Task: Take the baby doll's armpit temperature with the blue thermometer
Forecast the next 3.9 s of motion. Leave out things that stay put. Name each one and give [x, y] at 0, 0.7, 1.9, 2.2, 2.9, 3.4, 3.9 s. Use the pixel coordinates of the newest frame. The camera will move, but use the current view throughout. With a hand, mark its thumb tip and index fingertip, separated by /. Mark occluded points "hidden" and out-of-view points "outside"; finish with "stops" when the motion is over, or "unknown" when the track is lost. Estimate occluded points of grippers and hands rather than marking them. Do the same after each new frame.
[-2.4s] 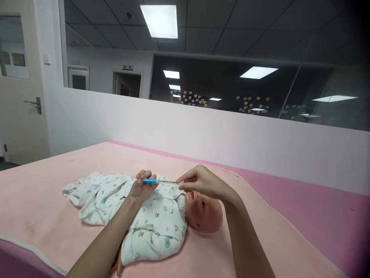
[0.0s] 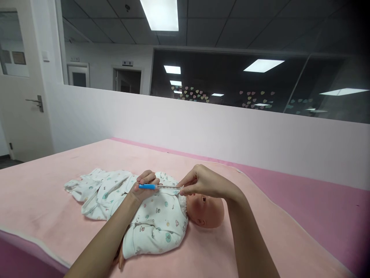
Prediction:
right hand: [183, 194]/[179, 195] [181, 194]/[176, 185] [179, 187]/[167, 182] [179, 191]/[170, 186] [179, 190]/[170, 183] stops

